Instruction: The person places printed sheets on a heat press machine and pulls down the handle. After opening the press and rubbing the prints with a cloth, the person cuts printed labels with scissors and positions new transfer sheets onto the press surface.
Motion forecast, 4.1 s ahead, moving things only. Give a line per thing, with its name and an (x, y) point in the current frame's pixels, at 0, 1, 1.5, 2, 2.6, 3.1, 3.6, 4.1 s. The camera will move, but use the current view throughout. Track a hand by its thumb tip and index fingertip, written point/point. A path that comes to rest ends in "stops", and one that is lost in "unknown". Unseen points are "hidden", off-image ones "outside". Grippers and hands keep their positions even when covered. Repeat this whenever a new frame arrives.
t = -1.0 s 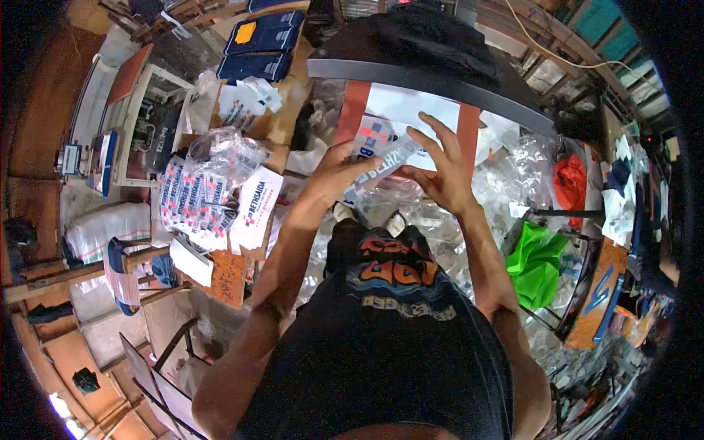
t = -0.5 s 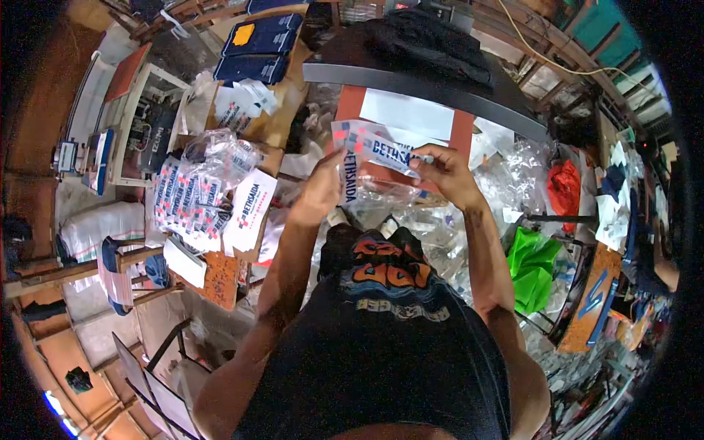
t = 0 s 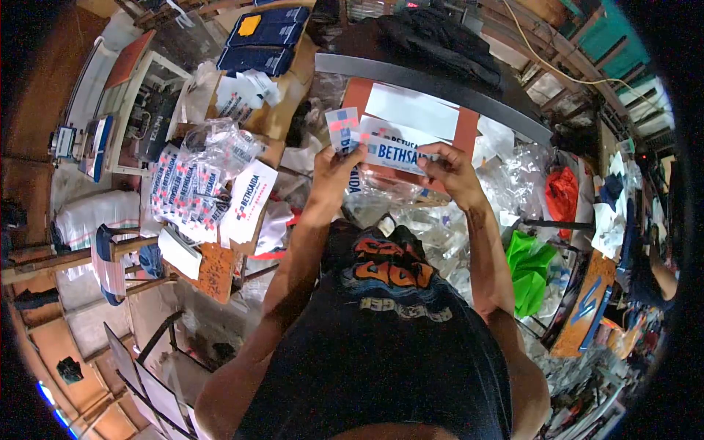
clear BETHSAIDA transfer sheet: (394, 153) (404, 141) (410, 107) (412, 110) (411, 109) (411, 107) (430, 108) hidden
clear BETHSAIDA transfer sheet: (348, 148) (353, 140) (316, 171) (289, 227) (292, 225) (292, 223) (298, 226) (302, 222)
left hand: (363, 148)/(361, 146) (369, 143)/(367, 135) (326, 166)/(326, 166) (289, 217)/(293, 218) (295, 215)/(300, 217) (295, 214)/(299, 215) (299, 218)/(302, 218) (302, 215)/(308, 215)
right hand: (421, 164)/(417, 157) (443, 152)/(441, 147) (438, 118)/(437, 114) (430, 120)/(442, 102) (409, 127)/(420, 111) (422, 118)/(431, 99) (445, 93)/(442, 82) (490, 93)/(479, 63)

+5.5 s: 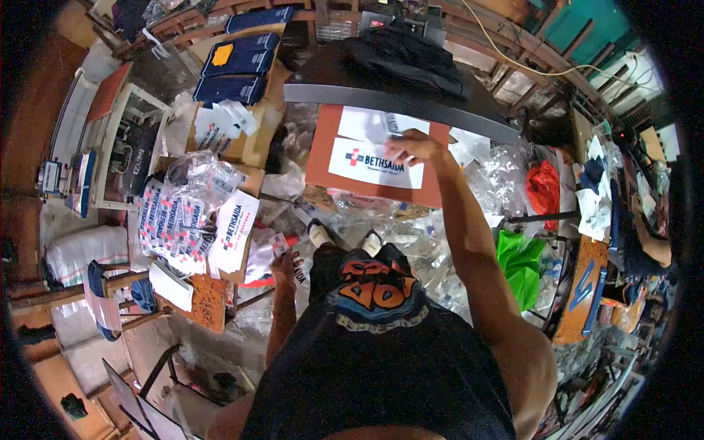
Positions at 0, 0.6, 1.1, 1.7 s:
right hand: (387, 138)/(388, 146) (411, 125)/(422, 108) (388, 134)/(389, 113) (392, 139)/(389, 122)

